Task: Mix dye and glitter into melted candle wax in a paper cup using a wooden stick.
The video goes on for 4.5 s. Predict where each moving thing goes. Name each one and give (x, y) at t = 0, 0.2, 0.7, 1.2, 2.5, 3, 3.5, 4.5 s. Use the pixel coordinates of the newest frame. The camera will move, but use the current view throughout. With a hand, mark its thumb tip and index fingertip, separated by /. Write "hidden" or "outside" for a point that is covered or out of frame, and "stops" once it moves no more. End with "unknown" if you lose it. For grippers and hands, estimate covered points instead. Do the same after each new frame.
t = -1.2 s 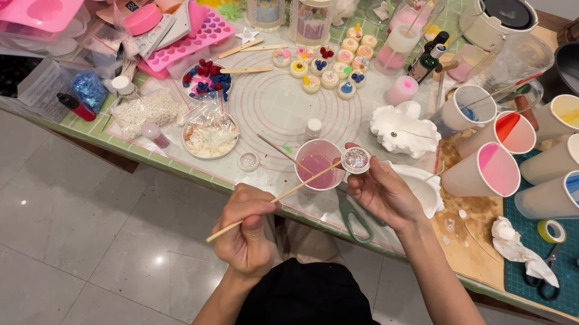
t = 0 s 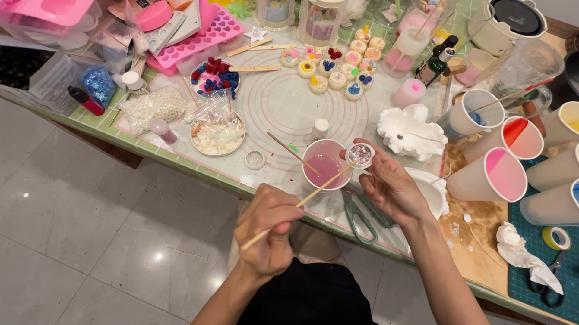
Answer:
long wooden skewer: (298, 206) (304, 209) (307, 210) (302, 213) (298, 221) (276, 208) (281, 211) (286, 153)
small jar of pink glitter: (360, 155) (359, 156) (358, 156) (354, 157) (352, 156) (355, 152) (368, 144) (343, 216)
left hand: (287, 217)/(292, 207) (302, 217)/(302, 209) (307, 224)/(307, 216) (304, 228)/(303, 217) (300, 241)/(297, 227) (267, 230)/(269, 216) (272, 238)/(275, 220) (266, 178)/(267, 151)
right hand: (378, 155)/(356, 143) (377, 155)/(354, 143) (375, 153)/(351, 147) (372, 153)/(349, 150) (370, 152)/(345, 147) (374, 150)/(352, 139) (388, 143)/(361, 131) (362, 209)/(332, 203)

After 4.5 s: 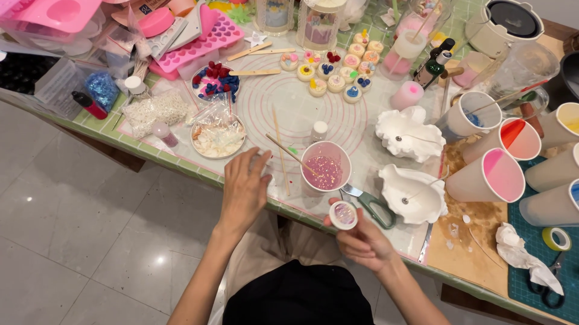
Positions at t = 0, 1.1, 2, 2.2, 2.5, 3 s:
small jar of pink glitter: (343, 215) (281, 203) (243, 171) (257, 171) stops
small clear round jar lid: hidden (280, 201) (243, 169) (257, 169) stops
left hand: (266, 178)/(267, 152) (282, 216)/(282, 184) (252, 183)/(250, 161) (260, 180)/(262, 161) (281, 173)/(272, 139) (339, 160)/(336, 158)
right hand: (361, 208)/(331, 203) (300, 201)/(276, 204) (269, 198)/(255, 201) (271, 230)/(267, 235) (336, 218)/(332, 212) (320, 205)/(343, 151)

